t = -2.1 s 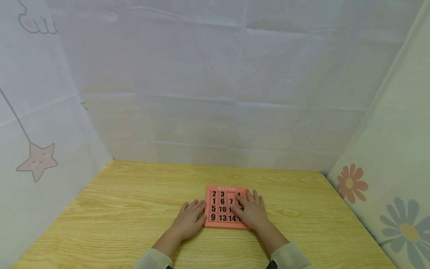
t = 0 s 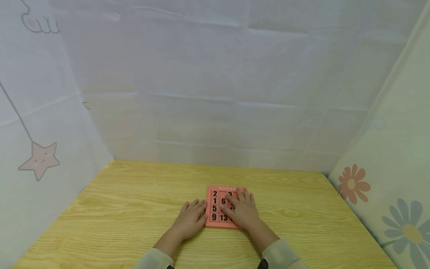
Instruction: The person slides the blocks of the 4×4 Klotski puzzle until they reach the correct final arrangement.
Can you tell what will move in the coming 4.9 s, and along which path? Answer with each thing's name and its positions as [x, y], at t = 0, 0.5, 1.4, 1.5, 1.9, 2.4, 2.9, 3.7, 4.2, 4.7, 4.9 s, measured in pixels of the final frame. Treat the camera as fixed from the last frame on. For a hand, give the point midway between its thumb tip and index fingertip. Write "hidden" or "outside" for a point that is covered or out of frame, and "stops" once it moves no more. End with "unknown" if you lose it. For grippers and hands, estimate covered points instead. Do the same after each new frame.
pink number 2 tile: [215, 194] [215, 194] [216, 194] [215, 194] [217, 194] [218, 194] [223, 194] stops

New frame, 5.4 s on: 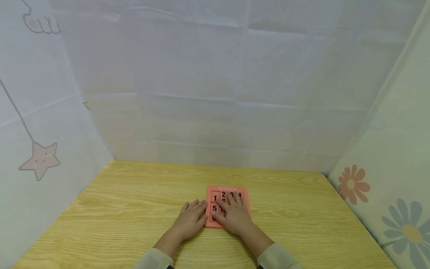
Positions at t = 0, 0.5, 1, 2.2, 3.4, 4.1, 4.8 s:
right hand: [209, 206] [210, 203] [209, 202] [210, 211] [209, 215] [209, 217] [209, 219]

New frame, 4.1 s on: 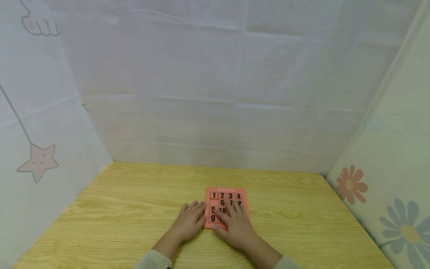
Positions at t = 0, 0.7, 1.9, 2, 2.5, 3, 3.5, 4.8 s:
right hand: [208, 218] [208, 220] [208, 214] [208, 213] [208, 211] [208, 211] [209, 218] [207, 229]

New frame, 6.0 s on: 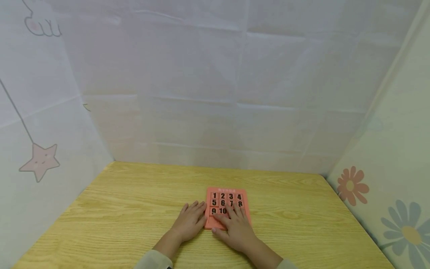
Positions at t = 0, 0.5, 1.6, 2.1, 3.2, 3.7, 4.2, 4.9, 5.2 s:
pink number 13 tile: hidden hidden [223, 219] [223, 220] [214, 219] stops
right hand: [207, 221] [207, 219] [219, 223] [219, 225] [210, 225] [212, 224] [223, 224] stops

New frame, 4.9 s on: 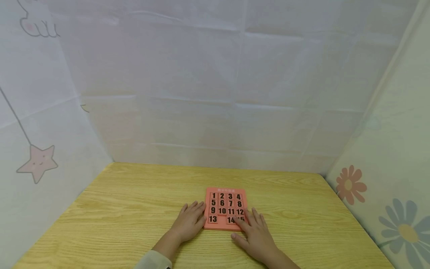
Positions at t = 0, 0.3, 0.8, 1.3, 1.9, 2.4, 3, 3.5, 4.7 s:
pink number 14 tile: [231, 220] [228, 220] [224, 220] stops
pink number 15 tile: [241, 220] [241, 220] hidden hidden [240, 221] [241, 221] [239, 220] [234, 220] [232, 221]
right hand: [227, 225] [223, 226] [219, 226] [218, 225] [230, 223] [237, 224] [234, 226] [229, 226] [231, 218]

